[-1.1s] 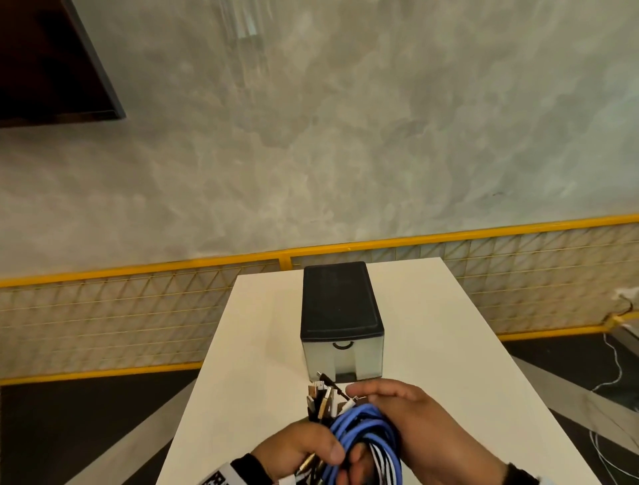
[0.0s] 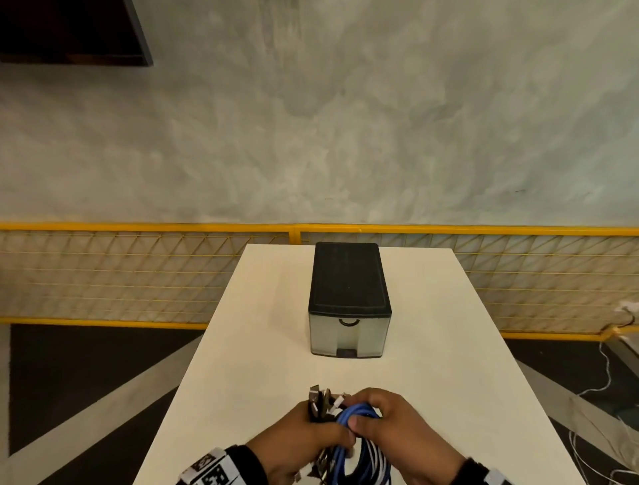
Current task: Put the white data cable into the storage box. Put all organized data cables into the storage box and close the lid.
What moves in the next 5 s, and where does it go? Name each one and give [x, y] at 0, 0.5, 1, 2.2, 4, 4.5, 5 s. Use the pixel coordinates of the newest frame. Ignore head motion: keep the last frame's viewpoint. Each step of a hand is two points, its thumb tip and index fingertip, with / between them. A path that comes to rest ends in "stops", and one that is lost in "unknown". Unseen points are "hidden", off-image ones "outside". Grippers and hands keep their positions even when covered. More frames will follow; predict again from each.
bundle of coiled blue, white and black cables: [351, 442] [335, 391] [323, 328] [339, 300] hidden [348, 391] [348, 391]
translucent storage box drawer: [348, 335] [348, 335] [348, 335] [358, 358] hidden hidden hidden
left hand: [357, 442]/[368, 421] [340, 381]/[354, 370] [319, 318]/[327, 318] [337, 294]/[338, 295] unknown
right hand: [349, 420]/[341, 410] [345, 363]/[339, 346] [356, 328]/[344, 342] [345, 387]/[340, 395] unknown

